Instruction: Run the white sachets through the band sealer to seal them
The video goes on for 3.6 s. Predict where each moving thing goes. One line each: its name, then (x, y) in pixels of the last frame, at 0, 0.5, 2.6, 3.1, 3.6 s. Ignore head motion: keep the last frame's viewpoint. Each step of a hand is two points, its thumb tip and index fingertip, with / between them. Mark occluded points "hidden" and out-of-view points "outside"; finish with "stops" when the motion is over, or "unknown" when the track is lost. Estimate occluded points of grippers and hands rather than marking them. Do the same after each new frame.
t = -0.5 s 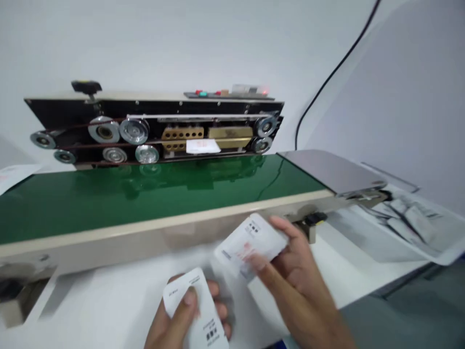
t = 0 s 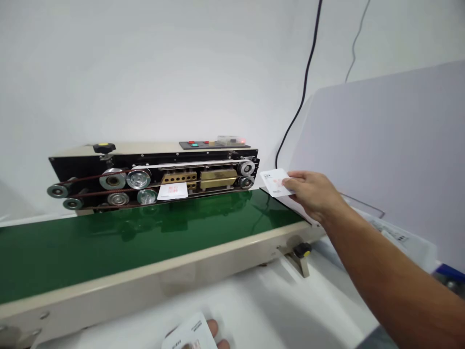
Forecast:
white sachet: (276, 182) hidden (161, 195) stops
white sachet: outside outside (257, 262) (266, 180) (228, 199)

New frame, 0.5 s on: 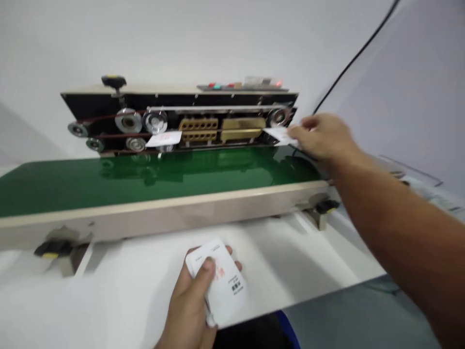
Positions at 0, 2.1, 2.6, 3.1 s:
white sachet: (222, 281) (291, 209) (310, 131) (263, 146)

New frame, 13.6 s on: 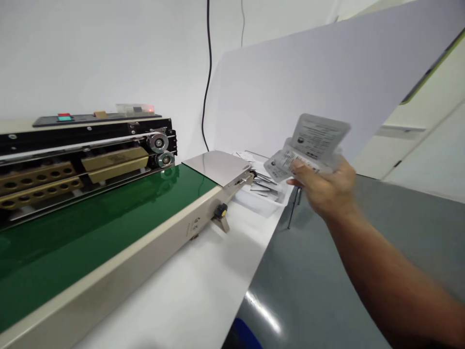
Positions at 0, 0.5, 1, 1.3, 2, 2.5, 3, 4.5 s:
bunch of white sachets: (309, 150) (181, 284) outside outside outside outside outside outside
right hand: (290, 161)/(297, 149) (174, 317)/(163, 284) outside outside outside outside outside/(114, 298) (126, 323)/(143, 316)

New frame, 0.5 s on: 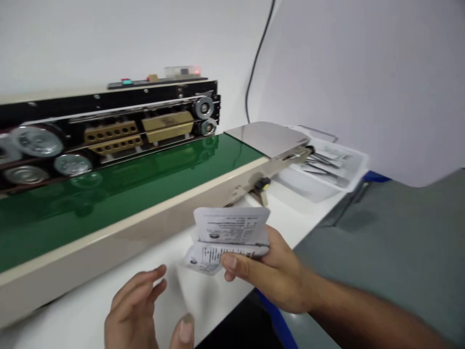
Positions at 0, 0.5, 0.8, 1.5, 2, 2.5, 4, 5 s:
bunch of white sachets: (229, 238) (163, 273) (160, 287) (153, 291) (159, 311) (168, 293) (175, 298) (172, 304)
white sachet: hidden hidden hidden hidden hidden hidden (179, 274) (195, 263)
left hand: (171, 296)/(150, 279) (167, 309)/(84, 286) (178, 304)/(145, 267) (166, 310)/(129, 265) (126, 278)/(158, 264) (155, 275)/(149, 254) (170, 288)/(162, 267) (171, 286)/(149, 255)
right hand: (224, 260)/(213, 234) (159, 298)/(148, 264) (158, 313)/(144, 273) (161, 301)/(145, 275) (173, 301)/(150, 301) (173, 306)/(173, 234) (181, 254)/(191, 255) (190, 262)/(191, 248)

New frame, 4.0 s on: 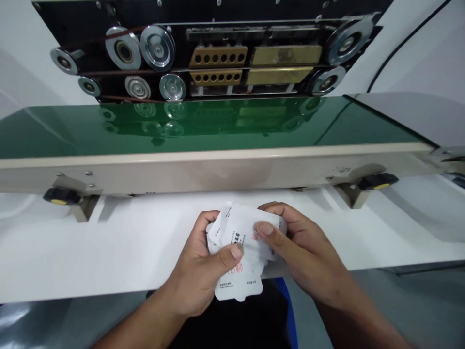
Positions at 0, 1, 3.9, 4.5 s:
white sachet: (251, 235) (276, 234) (324, 76) (324, 76)
white sachet: hidden (231, 236) (239, 240) (270, 213)
left hand: (243, 242)/(228, 220) (242, 241)/(214, 204) (238, 233)/(217, 208) (235, 231)/(212, 205)
right hand: (256, 219)/(258, 224) (267, 231)/(262, 218) unknown

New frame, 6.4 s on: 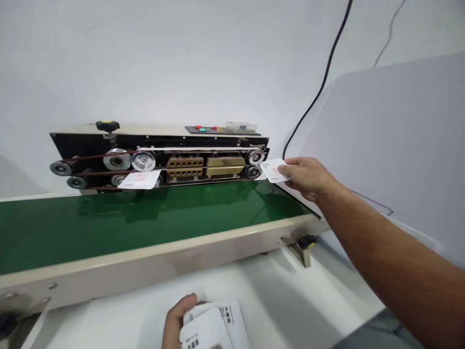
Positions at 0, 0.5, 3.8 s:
white sachet: (275, 171) (256, 172) (256, 172)
white sachet: hidden (205, 348) (253, 169)
right hand: (274, 167)/(275, 167) (269, 169)/(278, 160) (257, 170)/(268, 156)

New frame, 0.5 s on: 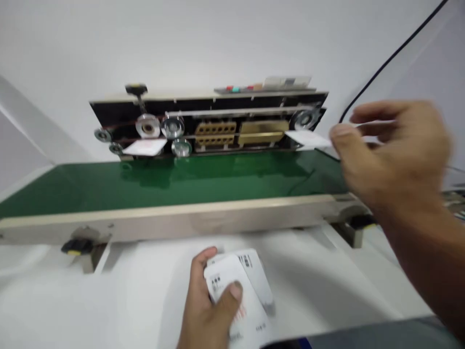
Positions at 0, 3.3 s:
white sachet: (236, 302) (299, 140)
right hand: (332, 132)/(348, 119) (311, 136)/(329, 117)

